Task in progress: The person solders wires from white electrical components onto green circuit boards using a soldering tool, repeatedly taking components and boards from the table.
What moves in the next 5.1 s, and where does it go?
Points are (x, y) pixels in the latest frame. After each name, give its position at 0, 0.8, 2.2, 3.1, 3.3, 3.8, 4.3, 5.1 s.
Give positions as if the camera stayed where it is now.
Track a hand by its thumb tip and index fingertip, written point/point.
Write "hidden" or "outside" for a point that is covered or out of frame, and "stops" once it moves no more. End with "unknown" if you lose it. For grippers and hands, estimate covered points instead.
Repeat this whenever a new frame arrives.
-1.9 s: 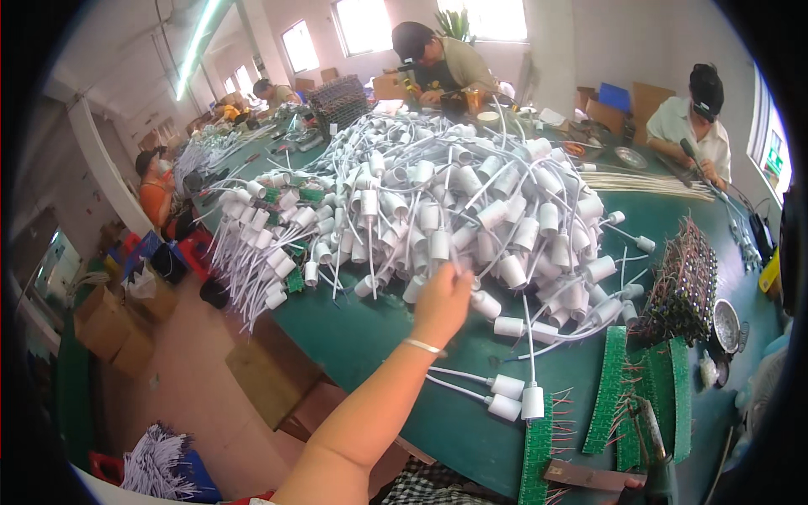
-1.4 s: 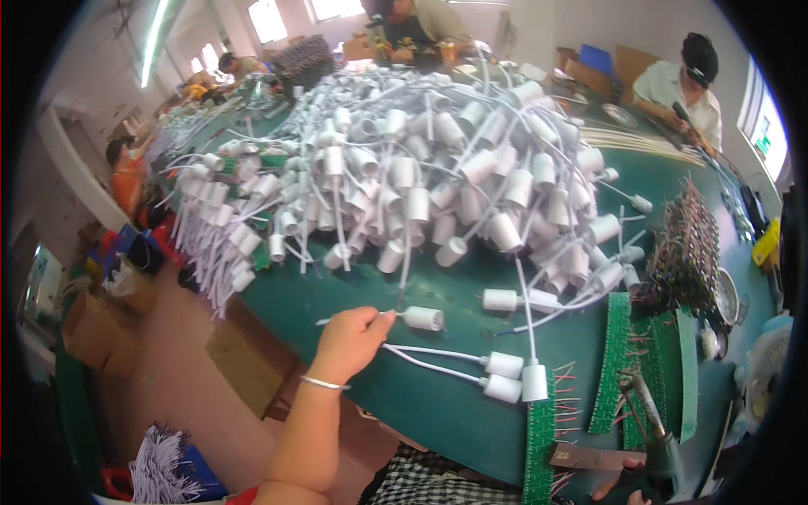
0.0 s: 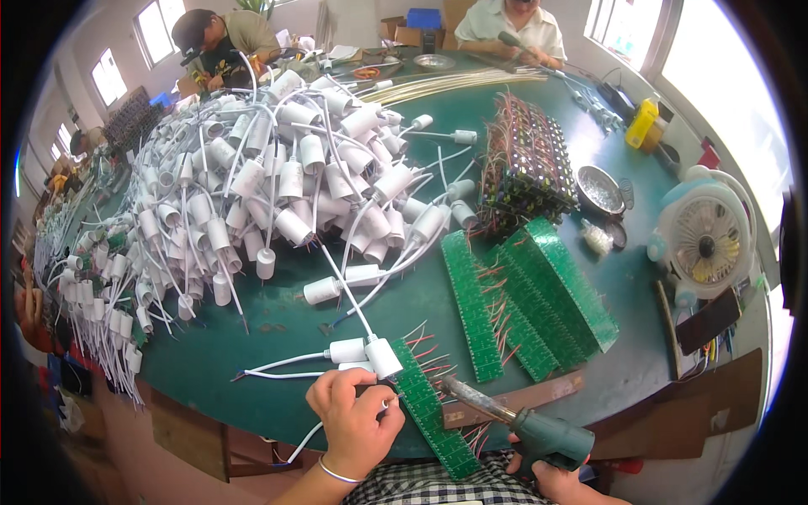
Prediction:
green soldering gun: (540, 433) (516, 440) (531, 439) (540, 434) (535, 435) (524, 442) (515, 446) (555, 425)
right hand: (521, 464)/(514, 437) (501, 468)/(506, 442) (514, 464)/(515, 450) (517, 460)/(514, 456) (515, 459)/(513, 452) (510, 466)/(513, 448) (505, 466)/(513, 439) (534, 454)/(526, 432)

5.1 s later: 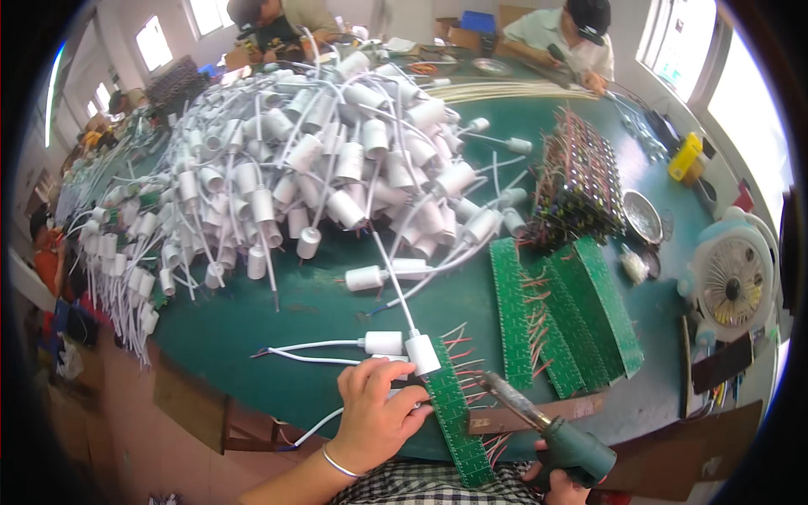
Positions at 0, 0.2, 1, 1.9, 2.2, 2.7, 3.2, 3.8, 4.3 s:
green soldering gun: (568, 444) (580, 432) (602, 429) (567, 424) (533, 418) (525, 432) (527, 434) (524, 435) (519, 434)
white cylindrical component with cable: (364, 278) (364, 278) (351, 271) (424, 443) (432, 452) (463, 466) (456, 466) (447, 462) (444, 460)
left hand: (417, 411)/(418, 398) (406, 405)/(415, 375) (351, 288)/(344, 259) (438, 441)/(440, 431) (450, 450)/(448, 444) (476, 472)/(476, 454) (473, 470)/(473, 463) (472, 462)/(464, 460) (461, 465)/(461, 455)
right hand: (544, 470)/(539, 448) (557, 456)/(552, 434) (581, 452)/(578, 424) (521, 465)/(516, 443) (485, 465)/(494, 436) (491, 461)/(500, 444) (486, 464)/(492, 445) (479, 460)/(485, 448) (471, 459)/(476, 449)

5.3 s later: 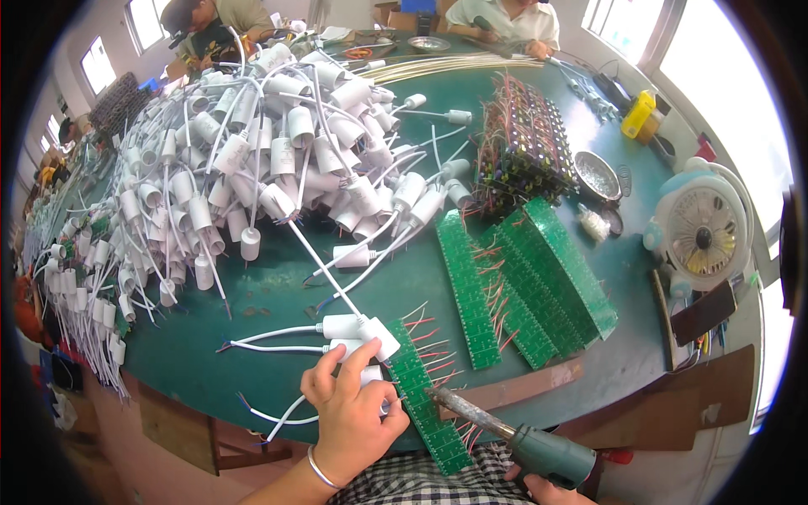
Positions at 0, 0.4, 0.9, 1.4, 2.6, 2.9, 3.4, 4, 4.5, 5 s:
green soldering gun: (543, 452) (527, 453) (524, 454) (535, 450) (518, 452) (551, 441) (570, 431) (595, 410) (607, 404) (602, 406)
white cylindrical component with cable: (409, 189) (409, 189) (409, 189) (409, 189) (409, 189) (409, 189) (409, 189) (409, 189) (410, 190) (436, 228)
flat brown bar: (513, 390) (513, 390) (513, 390) (513, 390) (513, 390) (513, 390) (513, 390) (507, 387) (487, 374) (487, 374)
left hand: (388, 405)/(385, 404) (390, 407)/(385, 406) (388, 407)/(387, 407) (390, 408)/(387, 406) (389, 407)/(386, 402) (389, 407)/(387, 401) (387, 405)/(384, 404) (454, 416)/(447, 387) (421, 225)/(405, 195) (461, 254)/(469, 201)
right hand: (517, 473)/(519, 451) (511, 476)/(516, 450) (507, 476)/(512, 449) (508, 469)/(509, 444) (507, 469)/(510, 445) (516, 467)/(518, 446) (538, 453)/(534, 427) (567, 440)/(567, 410) (582, 423)/(575, 397) (580, 422)/(574, 399)

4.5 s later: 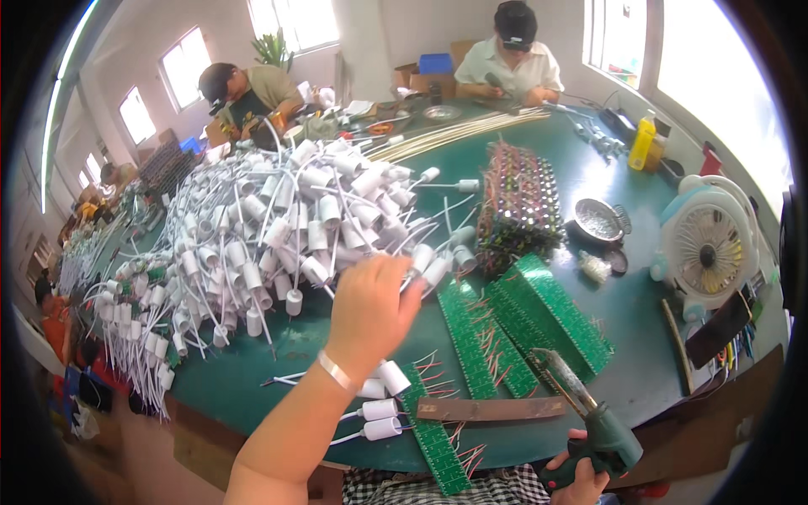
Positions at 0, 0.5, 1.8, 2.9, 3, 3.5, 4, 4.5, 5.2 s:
green soldering gun: (606, 434) (601, 437) (559, 482) (528, 489) (522, 490) (539, 487) (534, 488) (524, 490) (543, 488)
white cylindrical component with cable: (419, 259) (433, 290) (391, 448) (404, 451) (404, 451) (402, 451) (398, 447) (394, 438) (394, 437)
left hand: (422, 289)/(408, 266) (439, 310)/(437, 272) (408, 452)/(407, 444) (409, 447)/(403, 448) (409, 447)/(402, 448) (407, 447)/(403, 447) (411, 453)/(407, 457) (406, 452)/(404, 451) (406, 450)/(403, 451)
right hand: (579, 453)/(575, 430) (578, 453)/(573, 432) (528, 504)/(535, 477) (508, 504)/(517, 473) (509, 502)/(513, 479) outside/(524, 478) outside/(520, 480) (507, 504)/(513, 482) (519, 499)/(528, 478)

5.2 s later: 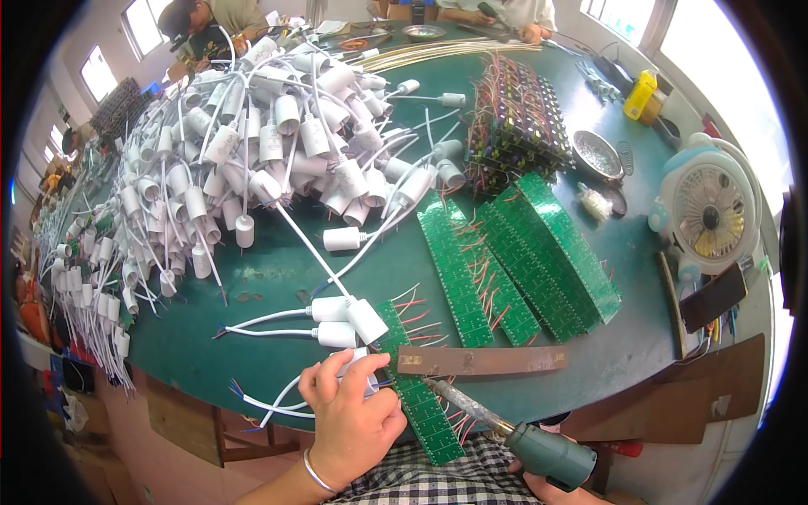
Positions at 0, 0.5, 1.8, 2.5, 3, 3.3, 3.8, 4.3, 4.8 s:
green soldering gun: (540, 451) (565, 424) (730, 257) (576, 433) (594, 418) (618, 434) (564, 449) (550, 454) (540, 454)
white cylindrical component with cable: (372, 394) (367, 411) (377, 381) (377, 381) (372, 409) (383, 378) stops
white cylindrical component with cable: (417, 184) (417, 184) (407, 95) (377, 442) (352, 434) (385, 414) (378, 421) (387, 424) (386, 423)
left hand: (387, 409)/(384, 411) (377, 424)/(383, 411) (413, 104)/(409, 93) (389, 449)/(397, 444) (373, 436)/(373, 428) (394, 417)/(400, 413) (394, 427)/(400, 417) (395, 422)/(394, 418) (398, 421)/(395, 420)
right hand: (515, 463)/(523, 438) (538, 447)/(536, 424) (717, 281)/(718, 255) (549, 464)/(545, 437) (565, 446)/(565, 414) (587, 461)/(585, 425) (535, 472)/(538, 444) (524, 478)/(537, 443) (520, 476)/(534, 441)

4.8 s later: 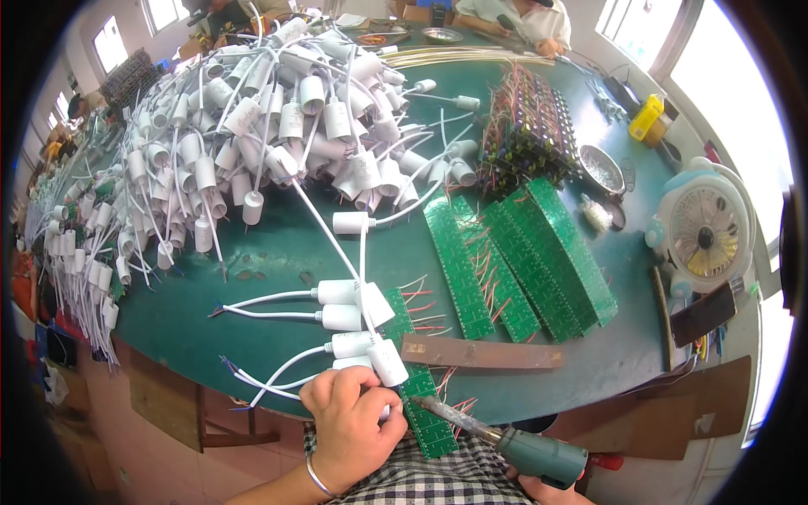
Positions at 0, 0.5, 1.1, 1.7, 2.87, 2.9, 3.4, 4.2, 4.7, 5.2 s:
green soldering gun: (532, 453) (526, 457) (534, 455) (527, 459) (582, 426) (582, 426) (584, 424) (563, 445) (553, 459) (531, 465)
white cylindrical component with cable: (252, 207) (252, 207) (252, 207) (252, 207) (252, 207) (252, 207) (224, 235) (374, 441) (383, 441) (384, 433)
left hand: (394, 411)/(392, 410) (394, 411)/(391, 411) (390, 411)/(392, 408) (389, 414)/(392, 408) (340, 335)/(329, 313) (314, 294)/(301, 270) (220, 235)/(229, 221) (394, 438)/(389, 429) (390, 430)/(390, 428) (392, 428)/(393, 426)
right hand: (511, 475)/(525, 440) (509, 472)/(521, 443) (511, 474)/(522, 451) (510, 475)/(518, 450) (549, 463)/(547, 435) (550, 461)/(547, 433) (554, 451)/(550, 423) (540, 468)/(535, 440) (516, 478)/(522, 454) (517, 477)/(517, 455)

